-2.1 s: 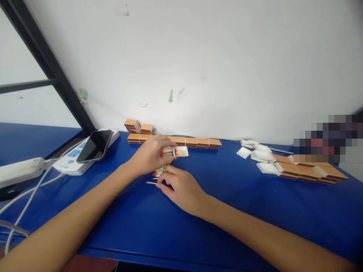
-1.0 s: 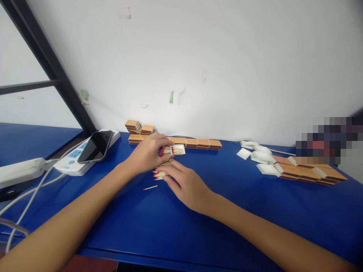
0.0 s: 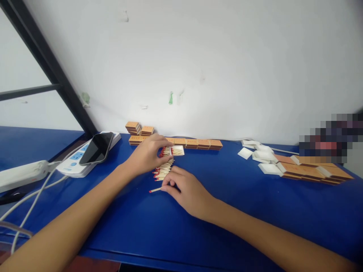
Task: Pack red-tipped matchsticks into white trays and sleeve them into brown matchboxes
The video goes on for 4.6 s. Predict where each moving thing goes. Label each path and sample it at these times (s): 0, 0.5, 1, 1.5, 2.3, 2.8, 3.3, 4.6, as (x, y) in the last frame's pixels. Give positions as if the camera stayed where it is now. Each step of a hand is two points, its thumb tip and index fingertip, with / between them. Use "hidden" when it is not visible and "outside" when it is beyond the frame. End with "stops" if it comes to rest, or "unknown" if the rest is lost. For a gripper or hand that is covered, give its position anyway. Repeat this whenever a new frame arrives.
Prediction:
white matchbox tray: (177, 151) (180, 155) (179, 152) (179, 151) (178, 152) (182, 158) (179, 153) (179, 153)
small bunch of red-tipped matchsticks: (156, 190) (181, 154) hidden hidden hidden hidden hidden hidden
small bunch of red-tipped matchsticks: hidden hidden (161, 179) (161, 180) (163, 184) (182, 156) hidden hidden
left hand: (172, 155)/(174, 147) (177, 161)/(179, 152) (173, 156)/(176, 149) (173, 156)/(175, 148) (173, 156)/(175, 148) (178, 164)/(180, 154) (174, 157)/(175, 150) (172, 158)/(176, 151)
right hand: (165, 185)/(166, 188) (188, 155)/(186, 156) (167, 181)/(167, 183) (168, 179)/(171, 181) (169, 181)/(171, 185) (189, 156)/(187, 157) (170, 179)/(171, 181) (167, 179)/(166, 181)

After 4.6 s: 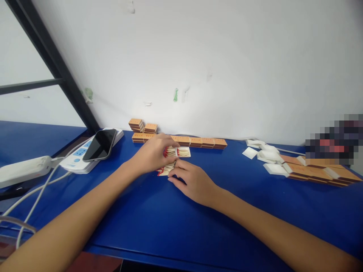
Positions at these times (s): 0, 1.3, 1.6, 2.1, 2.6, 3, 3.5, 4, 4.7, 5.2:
small bunch of red-tipped matchsticks: (164, 175) (186, 152) (185, 154) hidden hidden hidden hidden hidden hidden hidden
small bunch of red-tipped matchsticks: hidden (167, 178) (167, 178) (167, 178) (166, 177) (171, 177) (185, 155) hidden hidden hidden
left hand: (176, 156)/(180, 150) (180, 159)/(183, 150) (181, 162)/(184, 152) (179, 157)/(181, 149) (178, 156)/(180, 150) (177, 156)/(179, 149) (182, 162)/(184, 153) (177, 157)/(180, 149) stops
right hand: (171, 177)/(170, 180) (193, 152)/(191, 153) (192, 154)/(191, 156) (177, 174)/(174, 175) (171, 178)/(170, 179) (177, 174)/(178, 177) (191, 154)/(190, 156) (173, 175)/(172, 177) (172, 174)/(172, 176) (173, 177)/(173, 178)

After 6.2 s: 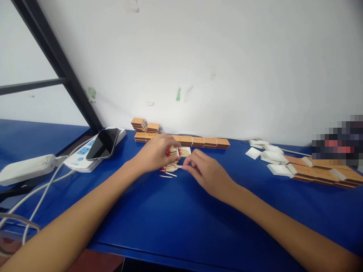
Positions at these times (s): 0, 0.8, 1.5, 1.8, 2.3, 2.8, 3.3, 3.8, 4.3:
white matchbox tray: (184, 152) (186, 151) (185, 151) (185, 151) (188, 156) (188, 158) (188, 159) (185, 151) (186, 151)
small bunch of red-tipped matchsticks: (167, 175) (167, 175) (164, 180) (166, 181) (189, 154) (188, 157) (188, 159) hidden hidden
left hand: (178, 157)/(181, 149) (181, 156)/(183, 150) (179, 156)/(182, 148) (179, 155)/(181, 149) (183, 162)/(186, 153) (185, 165)/(186, 155) (186, 166)/(187, 156) (179, 154)/(180, 149) (179, 155)/(181, 149)
right hand: (184, 166)/(185, 168) (177, 174)/(178, 174) (172, 179)/(172, 180) (172, 178)/(174, 181) (196, 153)/(195, 155) (193, 156)/(195, 159) (193, 157)/(195, 160) (178, 173)/(179, 173) (175, 173)/(175, 175)

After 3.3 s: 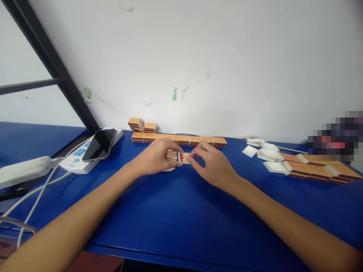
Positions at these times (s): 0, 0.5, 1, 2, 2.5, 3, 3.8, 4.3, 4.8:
white matchbox tray: (184, 158) (182, 150) (182, 150) (182, 151) (182, 151) (182, 152) (185, 155) (184, 156) (185, 158)
small bunch of red-tipped matchsticks: hidden hidden (164, 177) (167, 180) (167, 180) (167, 180) (186, 154) (185, 155) (186, 158)
left hand: (183, 165)/(184, 155) (176, 153)/(177, 149) (176, 154)/(178, 148) (176, 155)/(178, 149) (176, 155)/(178, 149) (176, 156)/(178, 150) (180, 161)/(182, 151) (182, 163)/(183, 153) (182, 164)/(184, 155)
right hand: (190, 156)/(192, 160) (175, 173)/(176, 172) (172, 173)/(172, 175) (174, 178)/(174, 179) (174, 178)/(174, 179) (174, 179)/(173, 181) (192, 154)/(191, 156) stops

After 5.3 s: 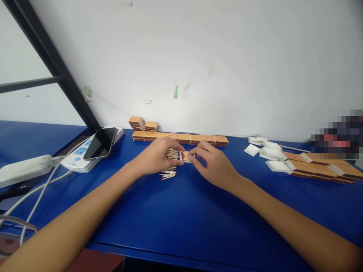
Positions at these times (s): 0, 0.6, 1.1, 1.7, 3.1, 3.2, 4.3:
small bunch of red-tipped matchsticks: hidden hidden (166, 177) (167, 181) (189, 153) (189, 153) hidden
left hand: (184, 164)/(186, 154) (185, 165)/(188, 155) (179, 155)/(183, 148) (180, 157)/(183, 149) (184, 163)/(185, 153) (184, 163)/(185, 152) (180, 154)/(181, 148)
right hand: (192, 156)/(190, 158) (193, 154)/(193, 156) (175, 179)/(172, 180) (175, 180)/(177, 182) (196, 153)/(197, 156) (196, 154)/(196, 156) (175, 179)/(173, 185)

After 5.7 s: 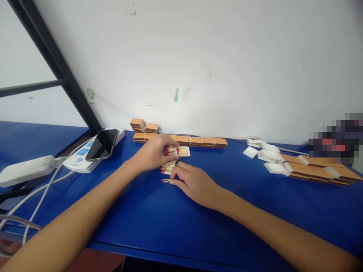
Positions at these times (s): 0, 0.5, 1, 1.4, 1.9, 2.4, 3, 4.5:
small bunch of red-tipped matchsticks: (167, 181) (170, 179) (188, 155) hidden hidden hidden hidden hidden
small bunch of red-tipped matchsticks: hidden hidden hidden (167, 173) (170, 177) (168, 179) (185, 156) hidden
left hand: (178, 156)/(179, 150) (177, 156)/(180, 149) (183, 164)/(185, 154) (177, 154)/(178, 148) (177, 154)/(178, 148) (178, 154)/(179, 149) (179, 161)/(182, 151) (179, 157)/(181, 150)
right hand: (172, 180)/(174, 181) (176, 175)/(178, 178) (193, 154)/(193, 156) (175, 174)/(175, 174) (178, 174)/(178, 177) (172, 179)/(173, 181) (191, 157)/(191, 160) (178, 177)/(178, 178)

